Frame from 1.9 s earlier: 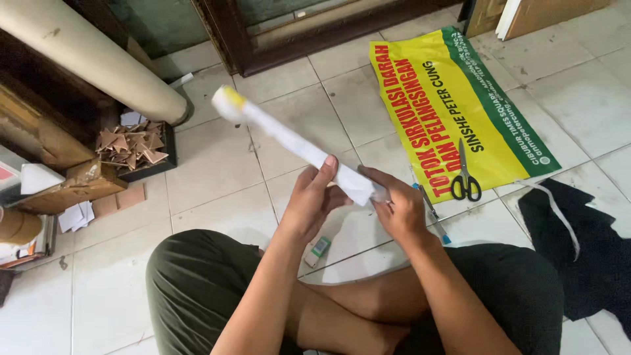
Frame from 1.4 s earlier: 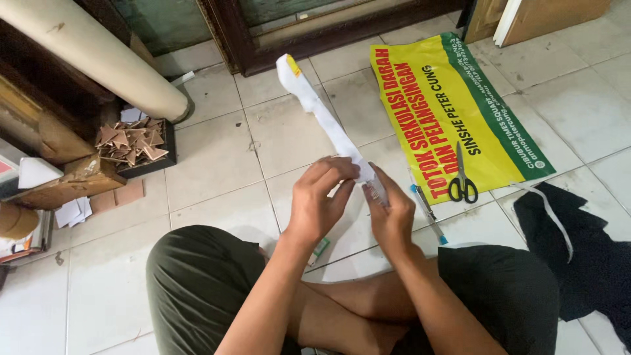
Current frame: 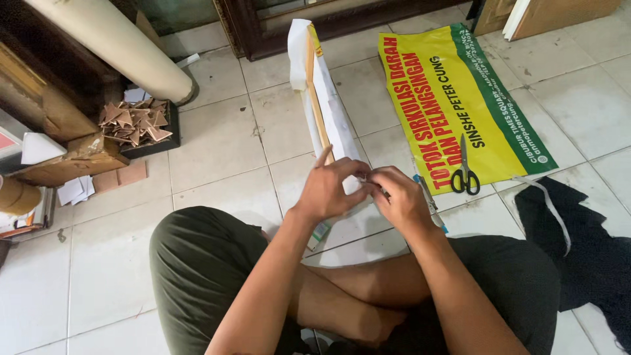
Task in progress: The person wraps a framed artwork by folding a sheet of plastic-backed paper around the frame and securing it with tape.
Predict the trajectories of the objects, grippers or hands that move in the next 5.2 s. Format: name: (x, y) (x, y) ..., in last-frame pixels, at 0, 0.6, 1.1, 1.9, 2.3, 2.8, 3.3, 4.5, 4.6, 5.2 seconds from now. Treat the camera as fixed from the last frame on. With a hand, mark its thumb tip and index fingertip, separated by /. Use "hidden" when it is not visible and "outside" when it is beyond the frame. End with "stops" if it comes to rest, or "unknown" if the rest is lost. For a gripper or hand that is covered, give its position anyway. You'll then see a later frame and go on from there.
wooden frame covered with printed sheet: (328, 113) (322, 114) (322, 113) (317, 116) (314, 117) (314, 117) (316, 115) (317, 112) (316, 114) (317, 128)
metal stapler with blue ends: (431, 204) (431, 204) (431, 204) (387, 167) (354, 181) (350, 184) (349, 184) (373, 182) (375, 183) (404, 222)
left hand: (367, 187)/(369, 174) (358, 191)/(351, 189) (357, 176)/(351, 191) (349, 180)/(346, 193) (347, 179)/(345, 191) (345, 180)/(345, 192) (346, 180)/(345, 192) (352, 179)/(349, 186) (352, 177)/(348, 184) (339, 195)/(340, 195)
right hand: (368, 183)/(365, 183) (362, 188)/(358, 187) (361, 185)/(360, 192) (390, 163)/(384, 161) (354, 170)/(379, 183) (358, 172)/(369, 178) (360, 173)/(370, 177) (358, 177)/(370, 180) (354, 169)/(373, 185) (394, 226)/(393, 199)

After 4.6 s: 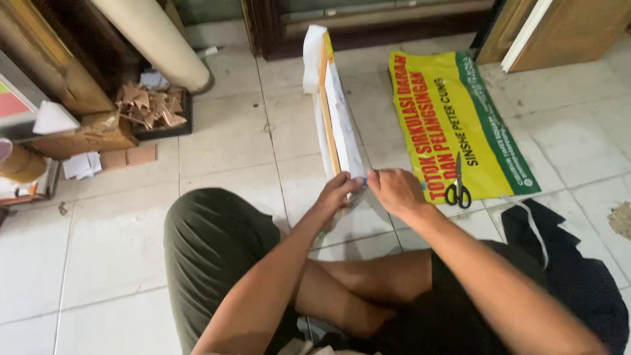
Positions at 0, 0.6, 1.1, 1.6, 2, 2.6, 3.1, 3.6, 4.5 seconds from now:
wooden frame covered with printed sheet: (335, 118) (332, 132) (320, 135) (326, 147) (346, 144) (359, 154) (368, 125) (377, 111) (374, 120)
metal stapler with blue ends: (394, 182) (408, 227) (422, 230) (438, 234) stops
left hand: (362, 180)/(356, 186) (347, 196)/(346, 196) (309, 138)/(301, 138) (277, 114)/(280, 135) (324, 140)/(325, 143) (345, 173)/(376, 165) (346, 162)/(360, 172) (361, 175)/(368, 162) (370, 172)/(372, 170)
right hand: (365, 173)/(379, 189) (392, 231)/(393, 206) (379, 205)/(376, 185) (407, 173)/(406, 152) (398, 166)/(383, 171) (414, 152)/(411, 160) (365, 146)/(356, 144) (371, 147)/(361, 143) (376, 174)/(376, 175)

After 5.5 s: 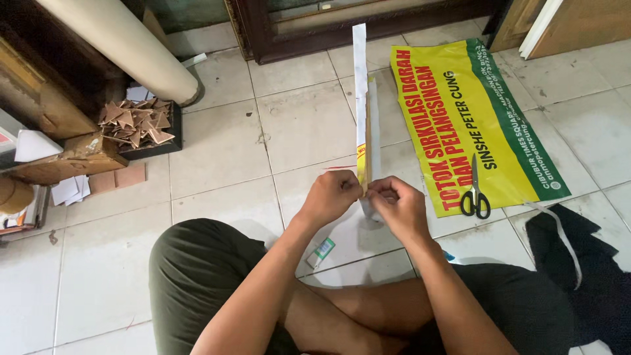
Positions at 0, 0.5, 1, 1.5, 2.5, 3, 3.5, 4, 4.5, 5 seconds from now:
metal stapler with blue ends: (448, 255) (448, 255) (448, 255) (448, 255) (402, 229) (395, 188) (370, 195) (369, 196) (397, 192) (426, 187)
left hand: (357, 192)/(356, 195) (363, 197)/(358, 190) (367, 196)/(370, 197) (372, 204)/(376, 203) (362, 194)/(360, 192) (364, 211)/(366, 201) (366, 217)/(367, 203) (358, 184)/(348, 169) (369, 188)/(367, 170) (347, 203)/(355, 174)
right hand: (371, 194)/(371, 193) (369, 190)/(370, 190) (378, 188)/(376, 195) (371, 183)/(376, 180) (395, 227)/(404, 222) (394, 192)/(391, 173) (379, 201)/(368, 183) (384, 206)/(367, 181) (392, 214)/(372, 185) (417, 188)/(420, 170)

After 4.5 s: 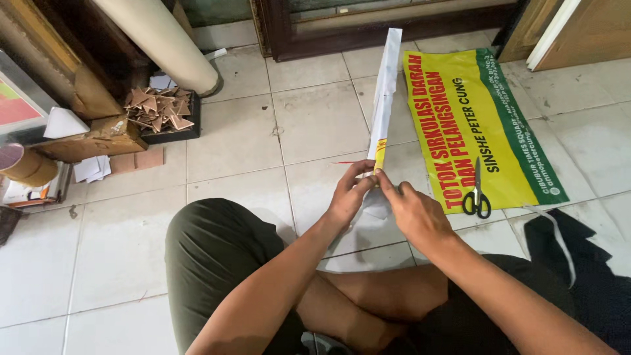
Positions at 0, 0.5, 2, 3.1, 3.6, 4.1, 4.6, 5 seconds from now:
wooden frame covered with printed sheet: (382, 126) (375, 128) (317, 159) (345, 66) (444, 137) (374, 73) (372, 166) (370, 178)
metal stapler with blue ends: (405, 180) (432, 178) hidden (420, 218) stops
left hand: (377, 177)/(375, 161) (356, 190)/(365, 164) (365, 177)/(360, 180) (338, 181)/(330, 169) (352, 213)/(356, 197) (399, 203)/(375, 147) (324, 161)/(321, 169) (340, 171)/(336, 181)
right hand: (397, 204)/(380, 176) (422, 178)/(426, 163) (409, 168)/(394, 176) (439, 161)/(417, 152) (439, 172)/(461, 150) (401, 157)/(410, 131) (369, 190)/(402, 188) (388, 163)/(382, 177)

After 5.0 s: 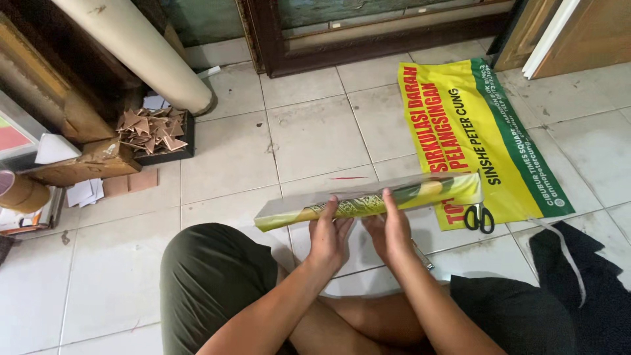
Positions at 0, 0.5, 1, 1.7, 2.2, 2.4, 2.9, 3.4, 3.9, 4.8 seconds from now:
wooden frame covered with printed sheet: (367, 197) (371, 200) (356, 187) (346, 174) (354, 177) (352, 178) (352, 182) (356, 189) (364, 182) (345, 161)
metal stapler with blue ends: (424, 261) (424, 261) (424, 261) (339, 180) (312, 174) (310, 175) (336, 204) (360, 229) (316, 214) (314, 196)
left hand: (335, 192)/(332, 201) (340, 194)/(324, 199) (333, 181)/(319, 185) (327, 180)/(319, 187) (330, 170)/(330, 178) (329, 171)/(330, 181) (328, 174)/(327, 182) (322, 181)/(319, 192) (306, 180)/(309, 201) (305, 164)/(309, 176)
right hand: (385, 182)/(380, 195) (352, 204)/(356, 208) (344, 207)/(345, 193) (342, 179)/(349, 192) (336, 177)/(327, 160) (334, 178)/(326, 160) (327, 181)/(320, 167) (373, 197)/(374, 201) (323, 173)/(329, 193) (333, 201)/(346, 176)

